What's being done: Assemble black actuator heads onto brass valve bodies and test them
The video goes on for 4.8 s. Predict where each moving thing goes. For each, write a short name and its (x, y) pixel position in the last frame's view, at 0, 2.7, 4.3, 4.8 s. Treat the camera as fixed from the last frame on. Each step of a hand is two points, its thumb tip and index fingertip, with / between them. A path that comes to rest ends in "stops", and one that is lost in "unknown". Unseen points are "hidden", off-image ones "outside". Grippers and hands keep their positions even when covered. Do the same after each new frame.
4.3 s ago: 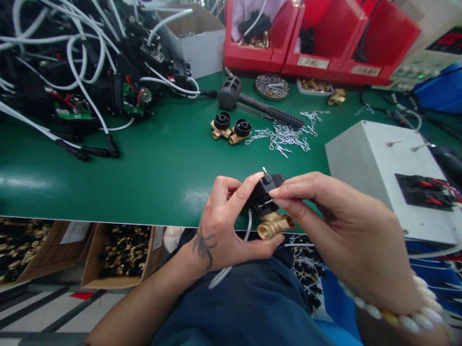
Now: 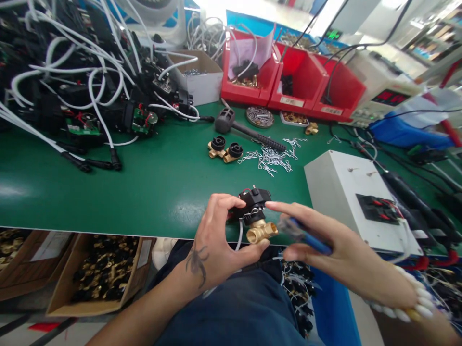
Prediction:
blue-handled cutting pliers: (302, 234) (332, 221) (311, 227) (296, 227)
left hand: (258, 236)/(248, 204) (263, 239)/(248, 224) stops
right hand: (277, 240)/(264, 204) (332, 213)/(319, 207) (346, 219)/(331, 208) (326, 224)/(305, 217)

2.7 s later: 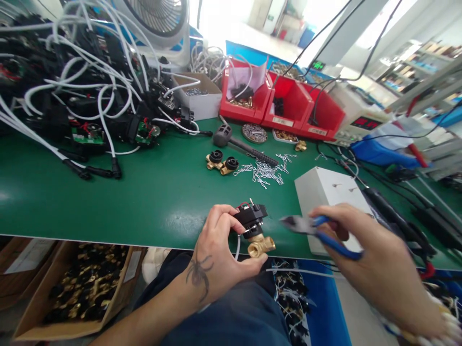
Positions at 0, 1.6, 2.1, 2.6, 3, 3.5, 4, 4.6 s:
black actuator with brass valve attached: (253, 229) (255, 228) (254, 229) (256, 228) (255, 228) (258, 231) (273, 235) (267, 238)
blue-handled cutting pliers: (318, 231) (299, 236) (287, 236) (366, 241) (303, 235) (280, 218) (280, 213) (280, 213)
left hand: (256, 247)/(242, 233) (257, 249)/(244, 236) (256, 249)/(243, 236) (258, 249)/(245, 235) (257, 248)/(245, 235) (260, 252)/(251, 232) (262, 239)/(269, 246) (254, 219)/(261, 211)
right hand: (317, 223)/(306, 218) (329, 228)/(315, 219) (312, 233)/(294, 227) (324, 224)/(314, 217) (308, 229)/(297, 223) (271, 225)/(273, 200) (280, 236)/(276, 208) (312, 209)/(308, 189)

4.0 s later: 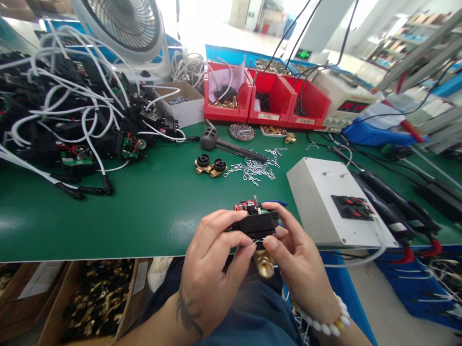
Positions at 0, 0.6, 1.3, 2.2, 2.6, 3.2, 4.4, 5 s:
black actuator with brass valve attached: (257, 233) (252, 236) (264, 262) (262, 253) (265, 253) (265, 250) (251, 235) (248, 235)
left hand: (247, 238)/(252, 244) (235, 220)/(247, 210) (240, 237)/(256, 229) (277, 275)/(255, 226) (278, 277)/(255, 227) (256, 241)/(255, 225) (239, 222)/(243, 213) (230, 217)/(254, 222)
right hand: (262, 233)/(261, 205) (292, 203)/(289, 183) (323, 160)/(321, 165) (335, 158)/(324, 169) (336, 157)/(325, 170) (335, 157)/(324, 171) (335, 158)/(325, 171) (338, 155)/(325, 169)

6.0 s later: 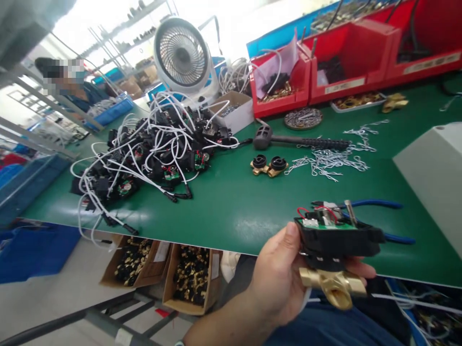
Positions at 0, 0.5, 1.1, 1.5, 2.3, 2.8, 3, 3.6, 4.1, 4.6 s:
black actuator with brass valve attached: (336, 250) (332, 248) (328, 247) (326, 246) (299, 258) (304, 259) (306, 261) (305, 259) (350, 254) (324, 246)
left hand: (314, 227)/(353, 237) (303, 222)/(343, 236) (301, 223)/(338, 235) (299, 223)/(339, 234) (306, 240)/(340, 249) (313, 240)/(348, 251) (313, 238)/(351, 247) (309, 237)/(348, 244) (336, 250)/(310, 209) (302, 228)/(310, 221)

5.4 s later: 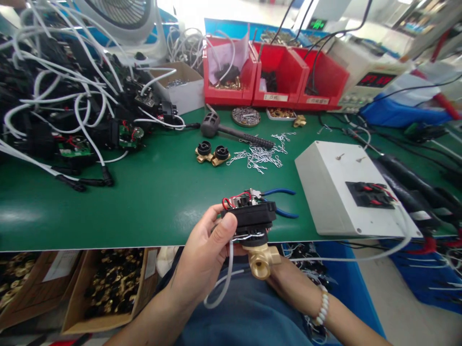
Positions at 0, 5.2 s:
left hand: (235, 210)/(243, 203) (230, 248)/(229, 234)

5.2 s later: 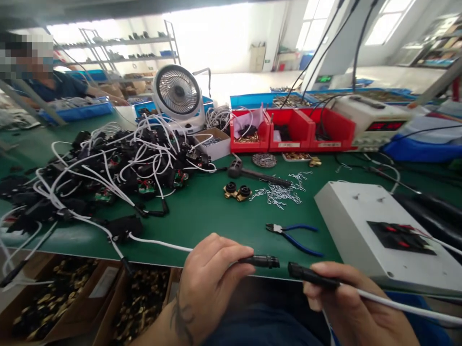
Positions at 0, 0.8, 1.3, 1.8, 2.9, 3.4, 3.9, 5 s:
black actuator head with white cable: (124, 228) (124, 228) (119, 218) (152, 212) (234, 251) (242, 233) stops
brass valve body with black collar: (230, 190) (230, 190) (230, 190) (230, 190) (230, 190) (233, 188) (225, 209) (277, 271)
white test cable with black connector: hidden (396, 295) (400, 308) (404, 318) stops
left hand: (253, 262)/(252, 255) (247, 266)/(256, 264) (134, 216)/(130, 209) (147, 210)/(145, 205) (250, 210)/(247, 216) (239, 186)/(240, 177) (238, 216)/(225, 199) (249, 236)/(240, 225)

